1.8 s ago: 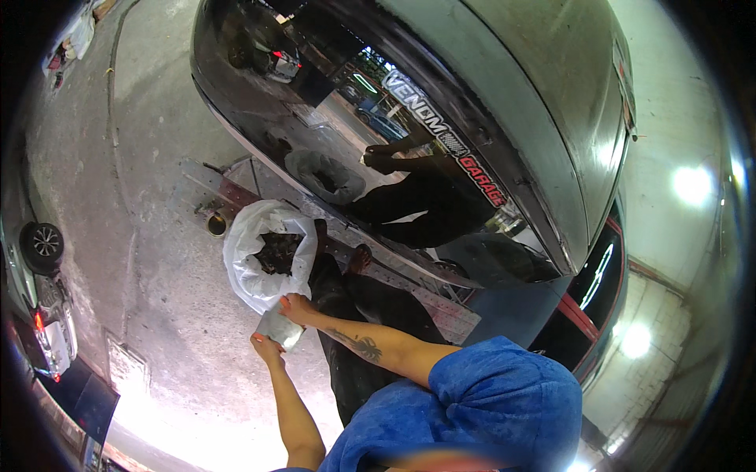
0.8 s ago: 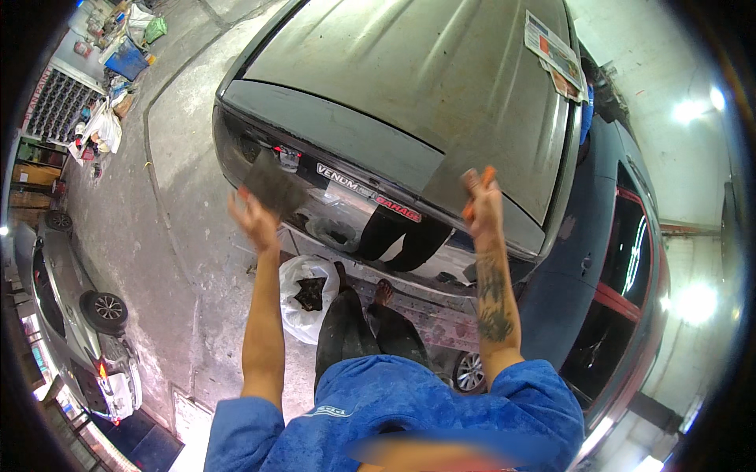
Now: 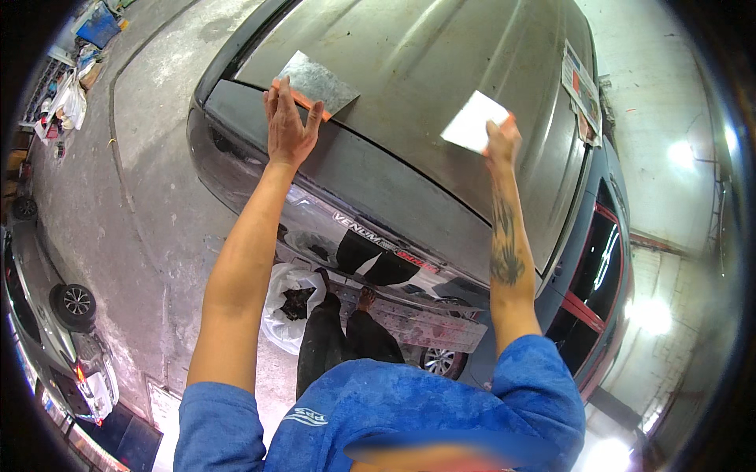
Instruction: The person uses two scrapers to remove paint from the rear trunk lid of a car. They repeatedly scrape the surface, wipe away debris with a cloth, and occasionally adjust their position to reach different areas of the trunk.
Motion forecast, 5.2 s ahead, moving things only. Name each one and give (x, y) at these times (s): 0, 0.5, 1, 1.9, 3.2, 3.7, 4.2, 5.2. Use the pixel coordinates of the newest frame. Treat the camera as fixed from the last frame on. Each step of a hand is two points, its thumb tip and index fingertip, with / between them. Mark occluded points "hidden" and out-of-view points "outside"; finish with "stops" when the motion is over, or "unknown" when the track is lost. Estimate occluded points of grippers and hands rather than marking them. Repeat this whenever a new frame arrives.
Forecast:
metal scraper with orange handle: (477, 124) (511, 123) (513, 94) (499, 48) outside outside (304, 34) (309, 20)
left hand: (324, 102)/(286, 75) (335, 118)/(285, 82) (337, 126)/(286, 85) (341, 133)/(289, 87) (352, 125)/(297, 83) stops
right hand: (488, 123)/(489, 123) (518, 119)/(519, 118) (520, 90)/(522, 89) (507, 46)/(511, 48) outside outside (296, 24)/(300, 25) (301, 12)/(307, 13)

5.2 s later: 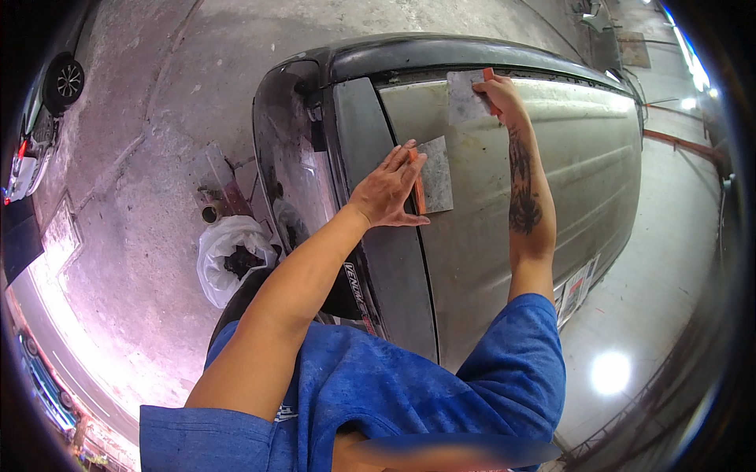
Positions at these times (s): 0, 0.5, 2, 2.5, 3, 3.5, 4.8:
metal scraper with orange handle: (471, 96) (465, 97) (437, 102) (526, 115) (530, 129) (545, 168) (474, 201)
left hand: (428, 222)/(425, 155) (428, 223)/(425, 155) (426, 223)/(423, 155) (422, 218)/(423, 152) (421, 216)/(420, 150) (421, 215)/(419, 150) (414, 208)/(417, 148)
right hand: (474, 84)/(476, 88) (467, 84)/(470, 90) (440, 89)/(445, 92) (529, 122)/(529, 117) (537, 135)/(534, 124) (545, 169)/(541, 161) (481, 214)/(482, 209)

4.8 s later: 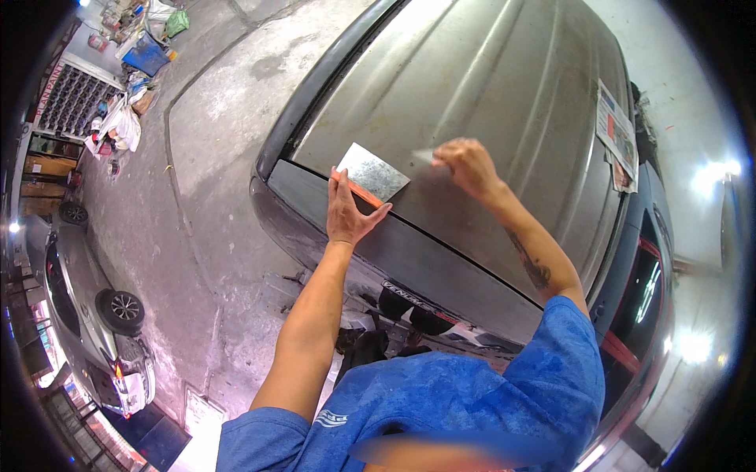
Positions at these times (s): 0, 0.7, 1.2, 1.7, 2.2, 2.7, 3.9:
metal scraper with orange handle: (371, 176) (375, 174) (374, 174) (373, 176) (375, 180) (421, 185) (454, 184)
metal scraper with orange handle: (429, 157) (441, 121) (448, 109) (461, 185) (457, 157) (519, 171) (486, 242)
left hand: (389, 205)/(345, 168) (387, 195)/(347, 165) (389, 194)/(347, 164) (391, 193)/(350, 162) (370, 188)/(350, 159) (416, 181)/(403, 149) (444, 194)/(436, 166)
right hand: (443, 159)/(441, 156) (451, 121)/(443, 117) (451, 107)/(436, 107) (476, 180)/(465, 172) (473, 159)/(460, 153) (517, 157)/(520, 156) (490, 264)/(491, 237)

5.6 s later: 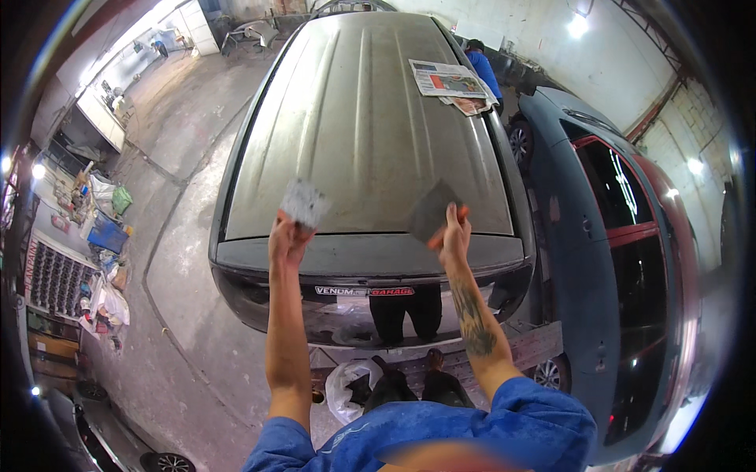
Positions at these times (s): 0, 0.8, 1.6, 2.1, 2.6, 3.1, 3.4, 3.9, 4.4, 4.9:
metal scraper with orange handle: (304, 206) (351, 427) (377, 432) (399, 466) outside (363, 469) (352, 461) (332, 444) (340, 450) (338, 450)
metal scraper with orange handle: (437, 214) (449, 313) (394, 411) (356, 443) (354, 443) (352, 443) (435, 334) (425, 282) (420, 284) (436, 283)
left hand: (295, 218)/(294, 203) (351, 439)/(341, 430) (385, 435)/(381, 429) (383, 468)/(381, 465) outside outside (339, 468)/(345, 464) (326, 461)/(332, 456) (328, 467)/(333, 462) (332, 468)/(336, 462)
right hand: (446, 209)/(441, 210) (455, 298)/(449, 300) (388, 406)/(390, 406) (367, 442)/(365, 441) (370, 460)/(368, 459) (352, 439)/(356, 437) (442, 326)/(434, 328) (438, 281)/(432, 277) (434, 281)/(429, 278) (441, 282)/(436, 278)

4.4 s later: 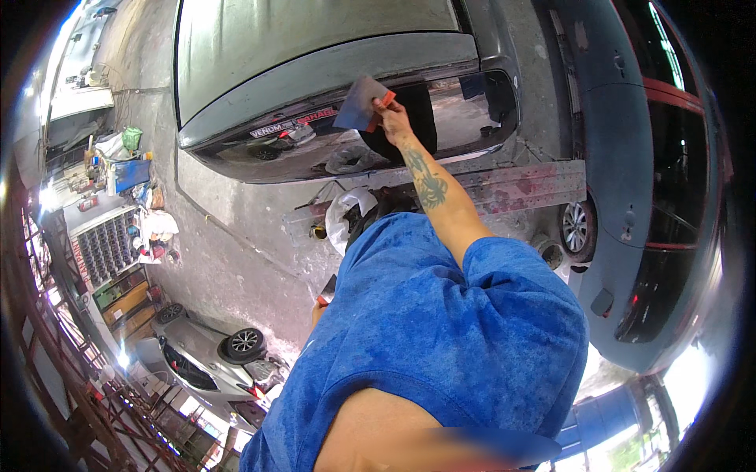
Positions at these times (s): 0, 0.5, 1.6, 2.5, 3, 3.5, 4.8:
metal scraper with orange handle: (328, 290) (325, 291) (325, 284) (321, 278) (323, 276) (325, 265) (321, 294)
metal scraper with orange handle: (364, 105) (380, 101) (411, 86) (437, 77) (450, 75) (405, 148) outside
left hand: (317, 310)/(324, 304) (319, 310)/(325, 304) (320, 303)/(324, 296) (316, 297)/(319, 289) (318, 292)/(319, 283) (318, 268)/(317, 260) (320, 302)/(318, 296)
right hand: (379, 99)/(376, 97) (384, 99)/(382, 96) (435, 80)/(434, 86) (460, 74)/(455, 72) (461, 76)/(455, 73) (412, 134)/(406, 136) outside

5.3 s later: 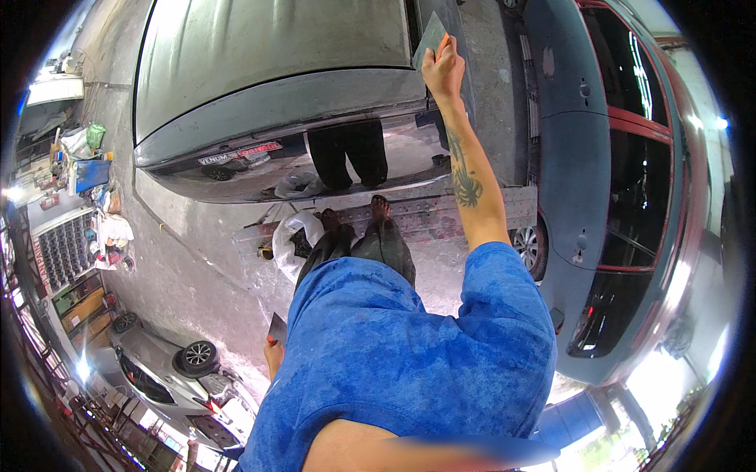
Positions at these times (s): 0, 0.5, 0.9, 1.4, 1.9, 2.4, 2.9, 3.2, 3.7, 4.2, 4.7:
metal scraper with orange handle: (276, 329) (276, 327) (284, 328) (298, 320) (260, 288) (265, 220) (248, 219) (235, 216) (220, 204) (230, 206) (245, 207)
metal scraper with orange handle: (431, 41) (438, 41) (433, 39) (448, 53) (359, 135) (257, 191) (264, 230) (264, 236) (277, 236) (306, 186) (286, 191)
left hand: (279, 340)/(277, 334) (275, 335)/(272, 327) (285, 337)/(283, 328) (296, 327)/(295, 320) (253, 298)/(254, 298) (247, 229)/(262, 208) (235, 219)/(247, 205) (225, 220)/(240, 207) (214, 208)/(225, 204) (223, 226)/(229, 213) (262, 229)/(256, 205)
right hand: (430, 48)/(443, 42) (439, 45)/(449, 40) (437, 42)/(448, 36) (448, 51)/(459, 38) (367, 126)/(371, 118) (259, 193)/(252, 198) (256, 227)/(252, 219) (259, 235)/(251, 221) (281, 231)/(265, 216) (313, 186)/(317, 165) (292, 195)/(300, 168)

